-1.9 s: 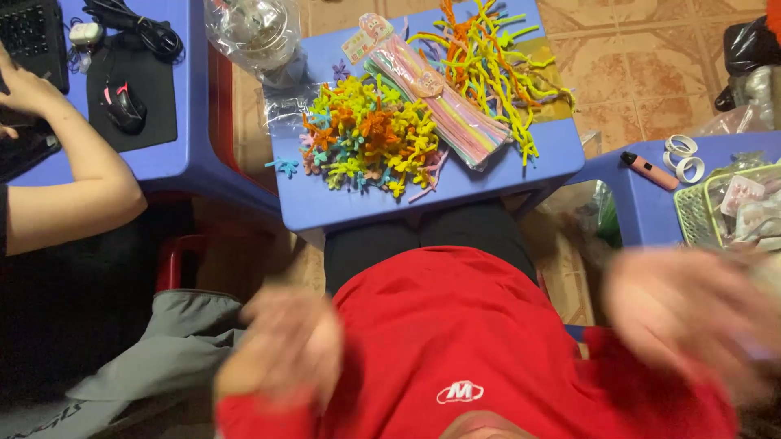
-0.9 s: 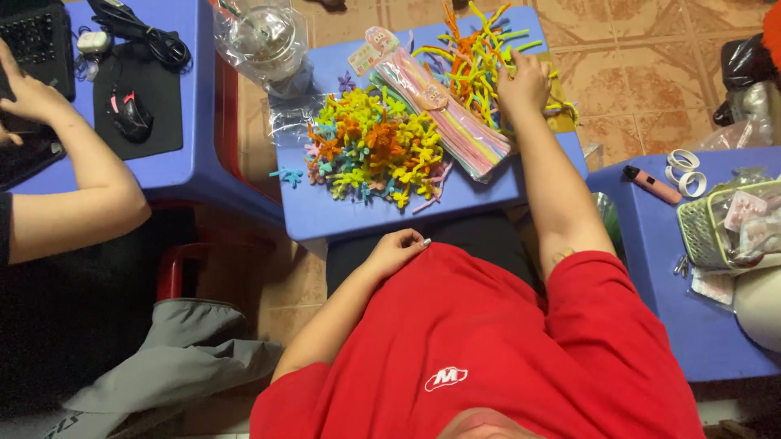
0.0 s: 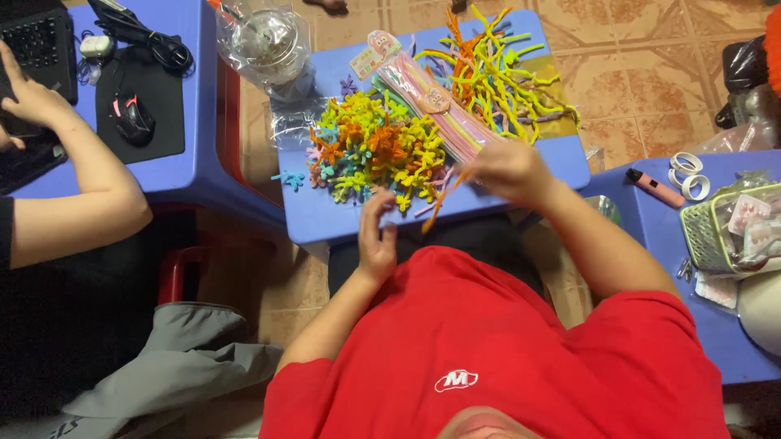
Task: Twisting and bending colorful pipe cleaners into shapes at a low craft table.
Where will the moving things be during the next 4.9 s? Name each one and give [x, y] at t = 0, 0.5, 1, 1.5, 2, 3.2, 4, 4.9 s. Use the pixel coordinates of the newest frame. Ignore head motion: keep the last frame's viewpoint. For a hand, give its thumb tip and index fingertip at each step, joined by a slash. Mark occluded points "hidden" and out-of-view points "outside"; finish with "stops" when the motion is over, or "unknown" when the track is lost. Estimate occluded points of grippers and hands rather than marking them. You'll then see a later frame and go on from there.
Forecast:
orange pipe cleaner: [441, 201] [435, 237] [421, 226] [417, 216] [423, 210] [417, 212] [422, 214] [421, 217]
left hand: [397, 222]/[400, 199] [436, 247]/[437, 234] [417, 220]/[419, 219] [406, 202]/[413, 206] [418, 197]/[420, 200] [412, 195]/[409, 188] [415, 204]/[419, 199] [414, 205]/[417, 202]
right hand: [476, 167]/[468, 172] [439, 216]/[437, 212] [437, 218]/[436, 214] [424, 228]/[421, 223] [419, 219]/[417, 217] [422, 224]/[416, 220] [427, 226]/[422, 230] [425, 225]/[423, 218]

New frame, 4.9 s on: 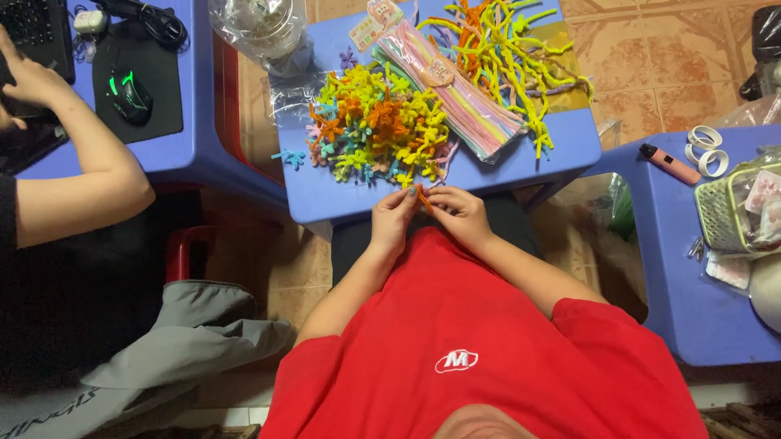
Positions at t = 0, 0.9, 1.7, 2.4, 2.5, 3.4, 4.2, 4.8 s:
orange pipe cleaner: [423, 199] [434, 225] [434, 227] [438, 238] [438, 238] [439, 235] [432, 221] [444, 213]
pink vape pen with black tip: [671, 165] [671, 165] [630, 193] [732, 313] [730, 314] hidden [766, 347] [766, 347]
left hand: [416, 186]/[419, 183] [418, 194]/[418, 191] [424, 199]/[429, 199] [429, 204]/[433, 204] [429, 203]/[433, 204] [427, 200]/[431, 198] [432, 198]/[432, 197] [431, 195]/[431, 191]
right hand: [427, 206]/[425, 200] [519, 169]/[517, 162] [633, 204]/[635, 186] [728, 313]/[737, 296] [728, 314]/[734, 298] unknown

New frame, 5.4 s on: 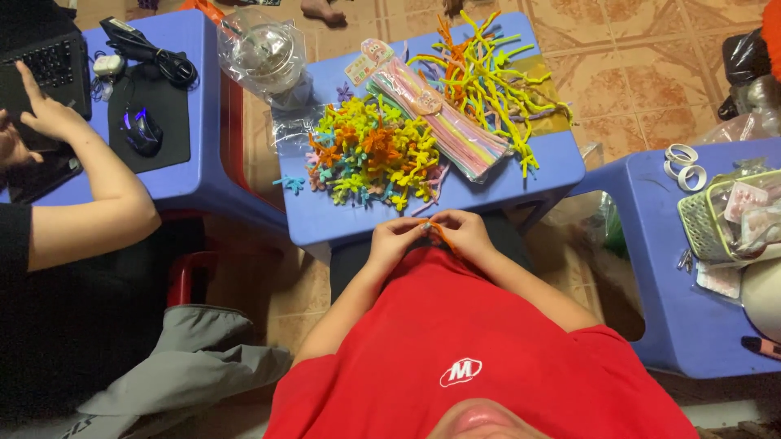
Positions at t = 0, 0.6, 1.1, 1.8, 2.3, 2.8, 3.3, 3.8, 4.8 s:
orange pipe cleaner: [442, 235] [448, 240] [428, 219] [432, 230] [430, 234] [426, 235] [443, 231] [442, 242] [436, 228]
left hand: [428, 227]/[426, 218] [429, 228]/[430, 223] [425, 226]/[424, 220] [422, 216]/[424, 212] [426, 217]/[422, 207] [423, 215]/[417, 205] [427, 219]/[421, 204] [433, 228]/[428, 219] [426, 221]/[427, 220]
right hand: [424, 230]/[427, 221] [432, 228]/[430, 223] [462, 206]/[477, 195] [428, 231]/[427, 225] [432, 223]/[431, 220] [428, 226]/[420, 225] [428, 223]/[426, 218] [432, 231]/[427, 224] [429, 229]/[427, 224]

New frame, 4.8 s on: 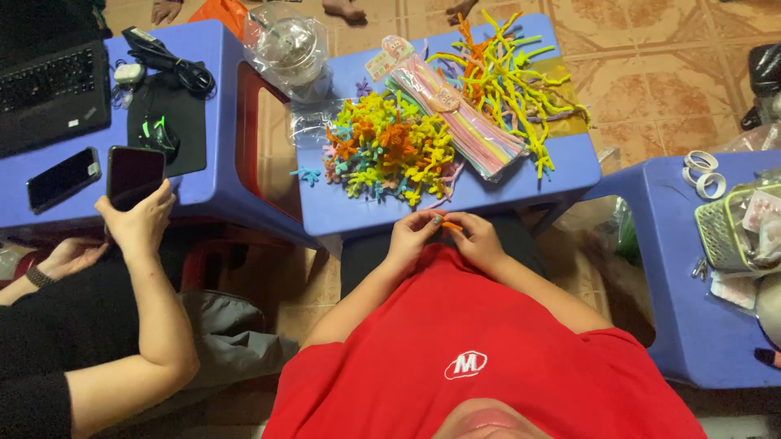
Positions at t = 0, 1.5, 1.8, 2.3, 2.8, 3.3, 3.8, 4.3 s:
orange pipe cleaner: [450, 224] [465, 235] [468, 229] [454, 232] [451, 227] [451, 228] [434, 222] [442, 153]
left hand: [440, 217]/[441, 215] [441, 221]/[441, 210] [445, 223]/[440, 212] [447, 230]/[446, 223] [442, 222]/[442, 218] [443, 224]/[443, 219] [429, 209]/[428, 208] [431, 144]/[440, 140]
right hand: [443, 225]/[441, 220] [440, 223]/[439, 219] [444, 219]/[446, 212] [446, 215]/[486, 177] [445, 215]/[443, 214] [447, 216]/[449, 211] [439, 228]/[436, 223] [457, 151]/[451, 152]

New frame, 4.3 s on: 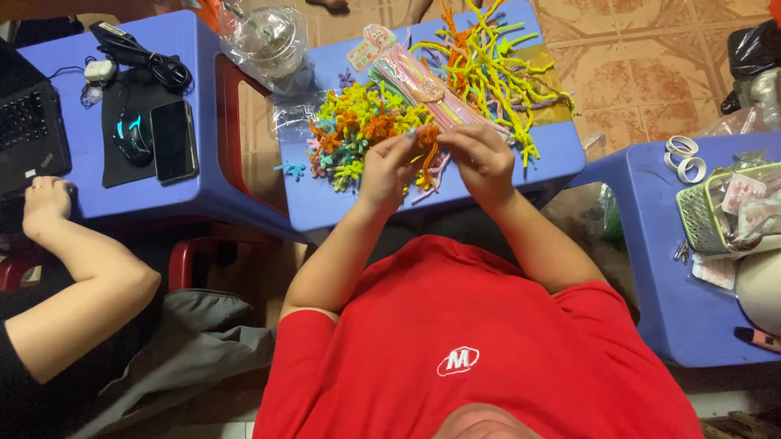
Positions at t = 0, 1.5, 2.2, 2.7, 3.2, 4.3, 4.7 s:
orange pipe cleaner: [428, 141] [432, 168] [434, 186] [430, 189] [425, 187] [428, 203] [432, 183]
left hand: [417, 133]/[426, 129] [422, 169]/[424, 165] [431, 194]/[433, 187] [424, 187]/[426, 185] [416, 178]/[414, 175] [424, 186]/[410, 163] [427, 188]/[420, 170]
right hand: [444, 140]/[437, 141] [431, 174]/[428, 171] [433, 186]/[430, 186] [428, 189]/[429, 184] [422, 201]/[425, 197] [435, 193]/[428, 192] [427, 189]/[426, 191]

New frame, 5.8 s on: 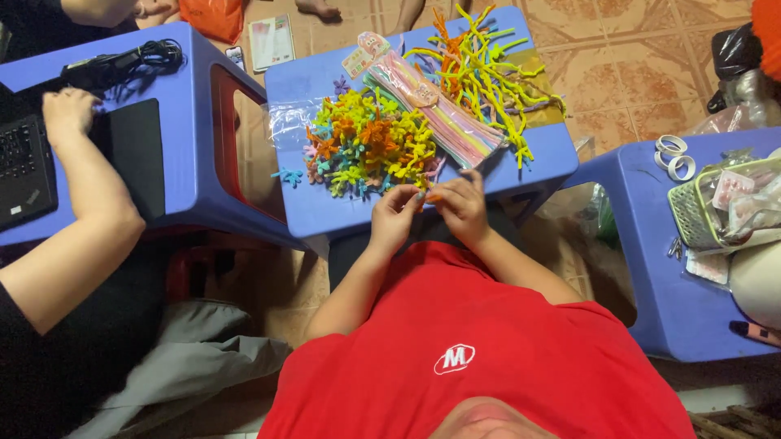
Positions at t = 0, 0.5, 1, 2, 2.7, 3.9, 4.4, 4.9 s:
orange pipe cleaner: [431, 198] [429, 189] [419, 206] [421, 189] [428, 193] [428, 196] [429, 198] [422, 184]
right hand: [431, 196]/[428, 194] [426, 195]/[428, 177] [425, 205]/[420, 198] [429, 194]/[427, 189] [432, 193]/[436, 195] [434, 193]/[438, 196] [426, 202]/[426, 199] [426, 198]/[431, 185]

